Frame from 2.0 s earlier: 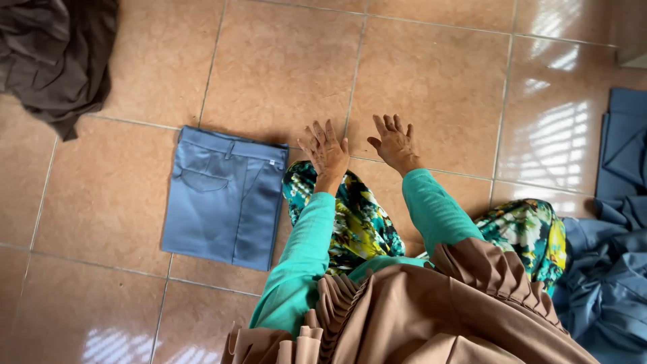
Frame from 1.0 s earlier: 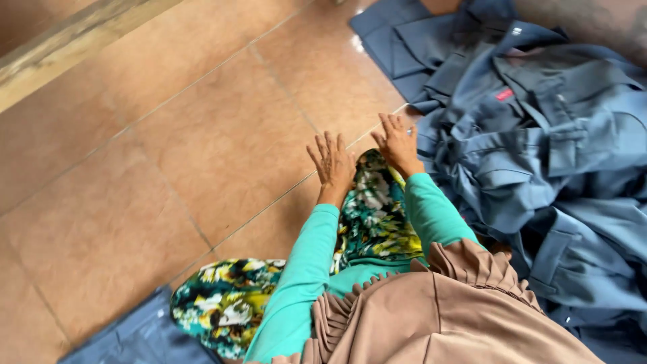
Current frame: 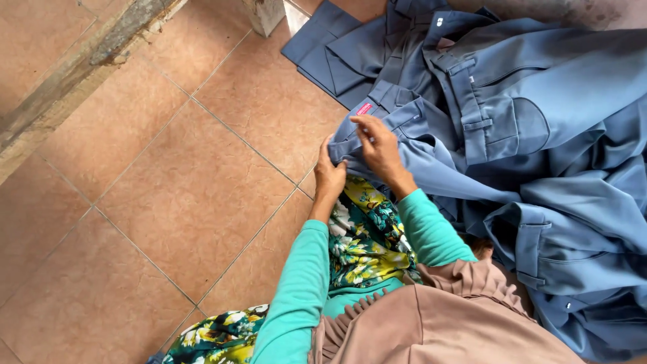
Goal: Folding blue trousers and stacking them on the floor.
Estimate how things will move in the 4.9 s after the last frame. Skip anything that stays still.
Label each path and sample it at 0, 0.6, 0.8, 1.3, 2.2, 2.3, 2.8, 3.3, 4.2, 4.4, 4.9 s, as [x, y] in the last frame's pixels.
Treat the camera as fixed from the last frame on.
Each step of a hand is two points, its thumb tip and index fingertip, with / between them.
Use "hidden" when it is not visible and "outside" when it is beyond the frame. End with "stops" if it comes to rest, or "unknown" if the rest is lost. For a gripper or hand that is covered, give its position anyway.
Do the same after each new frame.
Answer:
blue trousers: [414, 152] [414, 133] [410, 122] [410, 115] [340, 136] [319, 137] [193, 119] [264, 185] [205, 258] [197, 263] [112, 274]
left hand: [347, 160]/[331, 133] [308, 166]/[287, 156] [298, 145]/[291, 132] [344, 116]/[342, 104] [212, 122]/[211, 118] [188, 135]/[188, 132] [60, 210]/[68, 195] [191, 313]/[196, 306] [224, 268]/[245, 265] [200, 273]/[216, 268] [67, 338]/[77, 318]
right hand: [358, 129]/[350, 118] [383, 107]/[394, 95] [363, 99]/[367, 90] [367, 101]/[369, 95] [403, 124]/[417, 114] [405, 123]/[419, 116] [339, 49]/[344, 46] [325, 174]/[330, 173] [258, 269]/[258, 265] [281, 238]/[283, 238] [231, 154]/[215, 157]

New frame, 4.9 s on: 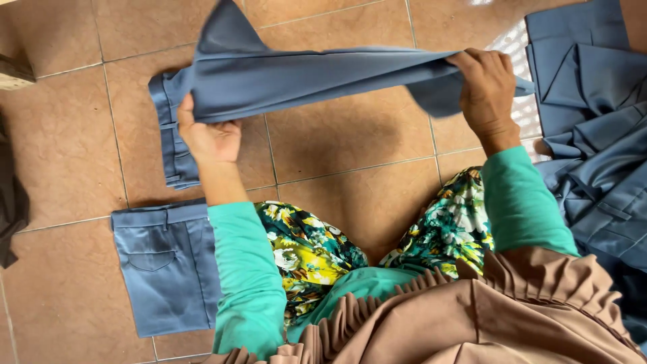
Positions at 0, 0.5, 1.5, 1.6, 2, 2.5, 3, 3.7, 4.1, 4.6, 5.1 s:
blue trousers: [303, 83] [293, 128] [393, 124] [398, 124] [304, 143] [301, 143] [302, 143] [346, 151] [336, 156] [326, 158] [343, 158]
left hand: [188, 96]/[202, 86] [225, 179]/[223, 188] [430, 178]/[430, 153] [441, 178]/[443, 161] [277, 153]/[297, 152] [325, 167]/[313, 148] [326, 166]/[314, 144] [373, 215]/[361, 179] [379, 212]/[377, 220] [322, 201]/[324, 204] [317, 200]/[298, 197]
right hand: [462, 65]/[453, 55] [435, 153]/[425, 137] [588, 103]/[604, 68] [566, 99]/[581, 62] [330, 155]/[336, 127] [367, 147]/[370, 128] [409, 142]/[421, 123] [453, 154]/[456, 137] [304, 166]/[313, 141] [325, 213]/[334, 178] [353, 225]/[350, 183]

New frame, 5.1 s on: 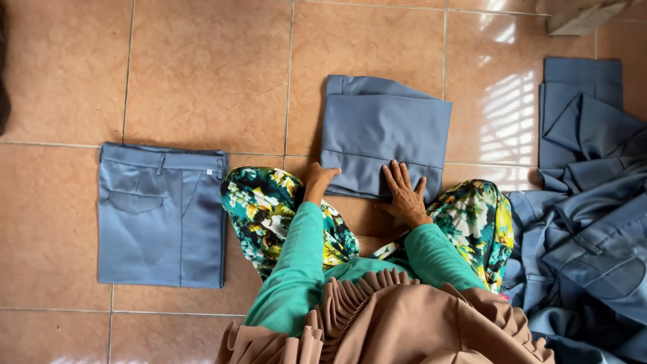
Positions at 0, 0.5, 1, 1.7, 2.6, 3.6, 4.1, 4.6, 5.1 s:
blue trousers: [384, 139] [355, 144] [379, 130] [377, 103] [377, 103] [389, 132] [335, 126] [81, 221] [142, 216]
left hand: [342, 176]/[321, 170] [326, 147]/[326, 160] [408, 141]/[395, 128] [372, 164]/[361, 142] [367, 165]/[354, 142] [376, 179]/[359, 178] [298, 144]/[294, 133] [134, 273]/[100, 268] [179, 272]/[167, 282]
right hand: [377, 208]/[384, 166] [398, 201]/[387, 170] [401, 191]/[409, 181] [358, 107]/[346, 90] [369, 153]/[366, 127] [406, 177]/[405, 176] [407, 81]/[402, 76] [195, 153]/[200, 137] [234, 168]/[232, 152]

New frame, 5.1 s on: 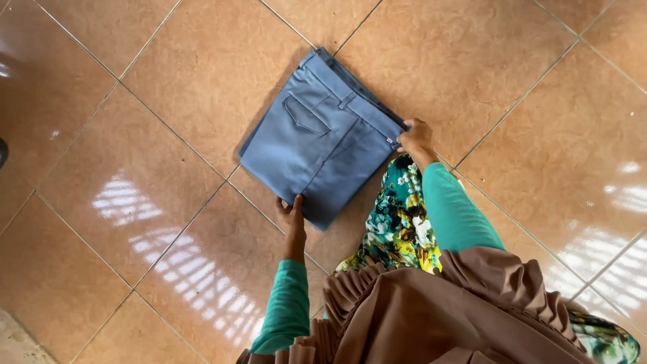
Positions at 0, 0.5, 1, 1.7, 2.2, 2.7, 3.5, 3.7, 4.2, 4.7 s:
blue trousers: [320, 136] [434, 232] stops
left hand: [298, 195]/[281, 194] [340, 155]/[324, 135] [382, 144]/[367, 121] [447, 153]/[439, 128] [521, 196]/[523, 166] outside outside outside outside outside
right hand: [398, 139]/[405, 122] [389, 139]/[396, 109] [395, 149]/[404, 119] [452, 167]/[472, 139] [523, 206]/[556, 188] outside outside outside outside outside

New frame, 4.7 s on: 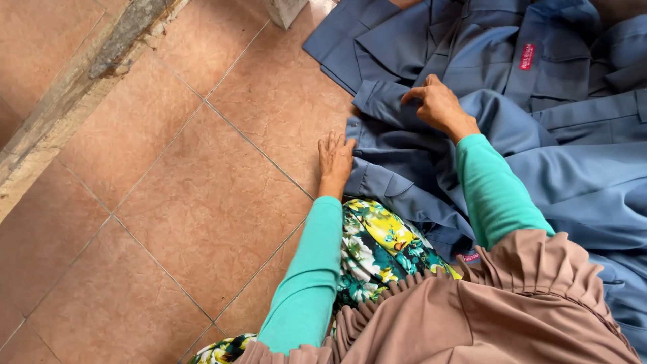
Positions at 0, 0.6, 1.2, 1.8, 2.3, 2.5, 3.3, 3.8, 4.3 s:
blue trousers: [495, 162] [461, 165] [393, 151] [229, 118] [242, 215] [218, 240] [185, 278] [103, 309] [169, 288]
left hand: [349, 157]/[353, 148] [324, 152]/[333, 130] [245, 109]/[249, 101] [84, 194]/[80, 180] [181, 333]/[185, 318] [182, 355]/[172, 348] [198, 282]/[213, 282] [100, 318]/[108, 305] [161, 346]/[166, 362]
right hand: [421, 105]/[405, 103] [370, 151]/[366, 151] [425, 143]/[434, 130] [307, 57]/[309, 52] [297, 218]/[300, 211] [273, 245]/[273, 240] [302, 228]/[304, 228] [277, 158]/[263, 163] [322, 229]/[315, 230]

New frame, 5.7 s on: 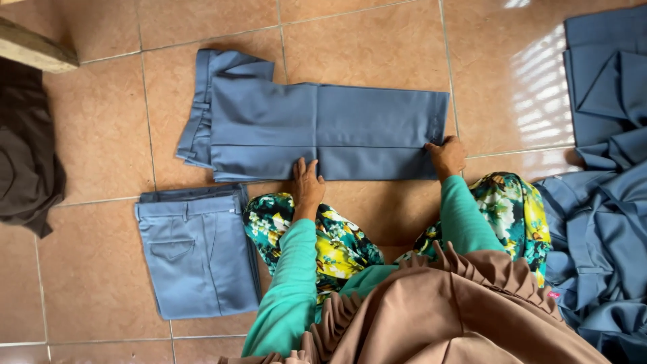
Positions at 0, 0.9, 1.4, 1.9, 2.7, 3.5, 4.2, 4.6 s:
blue trousers: [313, 126] [414, 124] [325, 132] [318, 131] [364, 138] [362, 148] [347, 156] [311, 152]
left hand: [321, 178]/[316, 161] [456, 189]/[469, 162] [348, 157]/[336, 149] [328, 169]/[326, 153] [283, 149]/[297, 162] [324, 183]/[300, 174] [311, 187]/[311, 185] [327, 141]/[311, 121]
right hand: [426, 145]/[445, 142] [619, 111]/[642, 92] [414, 146]/[421, 134] [447, 154]/[453, 148] [324, 183]/[328, 155] [379, 217]/[390, 176] [385, 212]/[383, 177] [362, 203]/[362, 195]

